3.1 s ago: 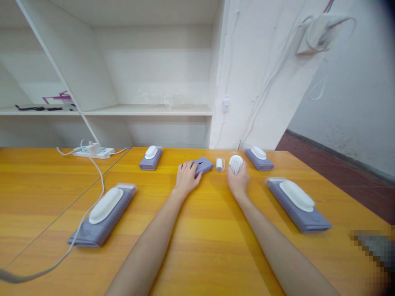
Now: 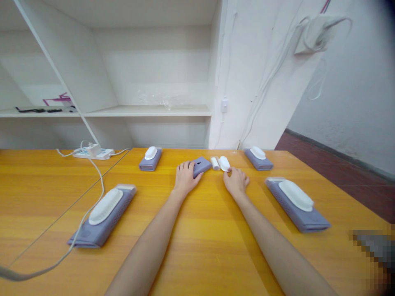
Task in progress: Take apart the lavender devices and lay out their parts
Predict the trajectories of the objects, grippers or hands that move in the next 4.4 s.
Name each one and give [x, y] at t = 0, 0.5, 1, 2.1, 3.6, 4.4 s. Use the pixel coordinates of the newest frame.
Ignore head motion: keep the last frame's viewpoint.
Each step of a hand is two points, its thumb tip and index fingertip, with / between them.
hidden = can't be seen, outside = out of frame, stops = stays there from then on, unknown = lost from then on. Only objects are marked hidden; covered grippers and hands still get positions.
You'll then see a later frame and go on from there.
lavender device body with keyholes: [201, 166] [199, 166] [211, 172] [211, 172] [210, 181] [200, 164]
lavender end cap: hidden hidden [225, 169] [223, 170] [200, 193] [205, 179]
left hand: [202, 173]/[197, 163] [201, 173]/[189, 162] [212, 184]/[205, 164] [212, 180]/[205, 165] [207, 176]/[207, 178] [199, 169]/[199, 163]
right hand: [227, 173]/[229, 171] [227, 172]/[228, 170] [222, 167]/[225, 160] [223, 165]/[223, 163] [217, 168]/[216, 166] [204, 179]/[204, 173]

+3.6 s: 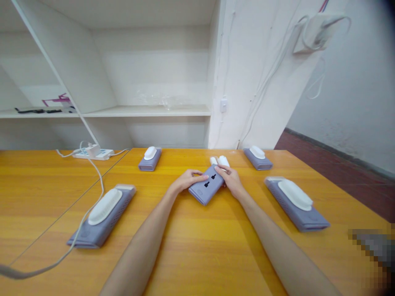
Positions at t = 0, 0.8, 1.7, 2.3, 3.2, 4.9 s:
lavender device body with keyholes: [209, 181] [199, 163] stops
lavender end cap: [199, 193] [204, 179] stops
left hand: [206, 176]/[207, 178] [198, 168]/[199, 163] [195, 168]/[197, 162] [197, 168]/[199, 163] stops
right hand: [217, 168]/[215, 166] [204, 179]/[204, 173] [203, 179]/[203, 173] [202, 181]/[202, 176] [201, 181]/[202, 176] [202, 177]/[201, 176]

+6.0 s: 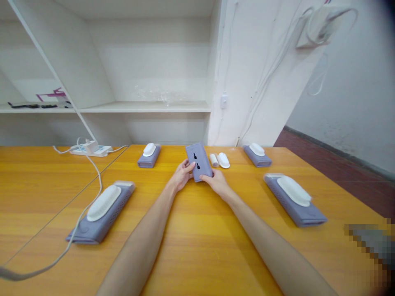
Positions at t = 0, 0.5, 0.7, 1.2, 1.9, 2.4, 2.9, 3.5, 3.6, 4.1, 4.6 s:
lavender device body with keyholes: [198, 160] [197, 159] [193, 155] [187, 154] [181, 155] [178, 156] [188, 161] stops
lavender end cap: [202, 173] [202, 173] [202, 174] [201, 176] [215, 170] [223, 167] [219, 166] stops
thin lavender plate: hidden hidden hidden hidden hidden [219, 137] [231, 151] [223, 146] [218, 142] [233, 141] [228, 142]
left hand: [195, 163]/[196, 159] [195, 162]/[197, 158] [193, 161]/[194, 157] [185, 158]/[185, 157] [184, 157]/[179, 156] [180, 155]/[173, 154] [188, 159]/[179, 154] [186, 159]/[184, 160] stops

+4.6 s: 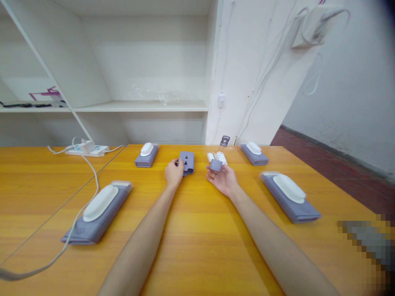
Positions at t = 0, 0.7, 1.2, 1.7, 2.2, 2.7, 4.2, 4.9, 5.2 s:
lavender device body with keyholes: [187, 162] [188, 161] [189, 157] [189, 157] [189, 157] [189, 157] [192, 156] [196, 160] [196, 160]
lavender end cap: [216, 165] [209, 166] [205, 169] [204, 171] [204, 170] [202, 170] [202, 167] [202, 174] [201, 174]
thin lavender plate: [225, 141] [198, 138] [182, 147] [178, 150] [175, 153] [176, 151] [174, 151] [173, 147] [170, 146]
thin wire spring: [221, 151] [203, 150] [190, 157] [183, 157] [180, 159] [181, 157] [179, 157] [174, 155] [174, 155]
left hand: [181, 160]/[179, 160] [188, 159]/[188, 158] [198, 163]/[198, 163] [202, 166]/[202, 164] [201, 165]/[198, 166] [200, 164]/[195, 165] [200, 160]/[197, 160] [186, 161]/[179, 156] [184, 161]/[179, 156]
right hand: [219, 165]/[213, 163] [212, 168]/[213, 161] [207, 172]/[207, 162] [206, 171]/[205, 163] [205, 170]/[205, 163] [201, 172]/[204, 161] [202, 170]/[206, 158] [202, 175]/[205, 164] [201, 175]/[204, 164]

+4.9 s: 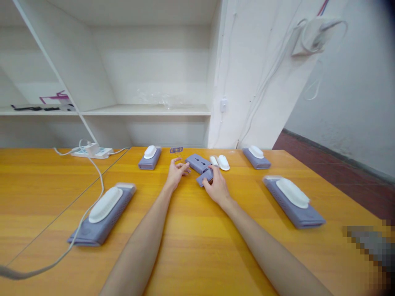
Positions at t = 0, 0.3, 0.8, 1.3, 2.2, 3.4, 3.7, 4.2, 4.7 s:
thin lavender plate: [177, 150] [174, 149] [186, 148] [185, 149] [189, 151] [208, 167] [209, 167] [216, 167] [216, 166]
thin wire spring: [178, 158] [178, 158] [183, 157] [183, 157] [186, 157] [200, 167] stops
left hand: [189, 164]/[182, 159] [187, 164]/[182, 159] [186, 167]/[185, 160] [186, 167]/[184, 160] [190, 163]/[187, 161] [199, 170]/[197, 166] stops
right hand: [205, 178]/[208, 167] [204, 178]/[207, 167] [206, 179]/[201, 169] [205, 181]/[201, 172] [208, 178]/[206, 172] [216, 167]/[213, 165] [214, 167]/[213, 164] [218, 165]/[217, 164] [218, 165]/[217, 164]

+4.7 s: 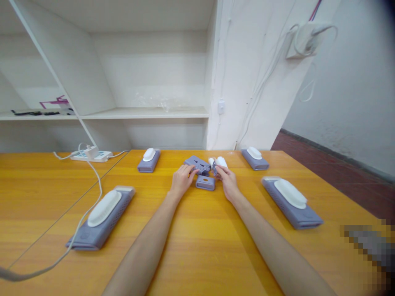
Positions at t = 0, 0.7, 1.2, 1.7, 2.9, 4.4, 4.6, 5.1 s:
thin lavender plate: [214, 168] [216, 168] [217, 170] [219, 168] [220, 173] [216, 180] [217, 180] [220, 182]
thin wire spring: [199, 170] [194, 163] [193, 157] [187, 152] [172, 165] stops
left hand: [197, 171]/[197, 168] [193, 168]/[191, 167] [191, 167]/[188, 162] [184, 170]/[189, 160] [192, 167]/[188, 168] [200, 171]/[195, 167] [199, 171]/[196, 169] [200, 171]/[198, 168]
right hand: [217, 167]/[215, 166] [216, 169]/[217, 163] [216, 169]/[217, 163] [216, 168]/[220, 162] [219, 172]/[219, 170] [220, 170]/[219, 169] [223, 170]/[223, 166] [221, 169]/[222, 163]

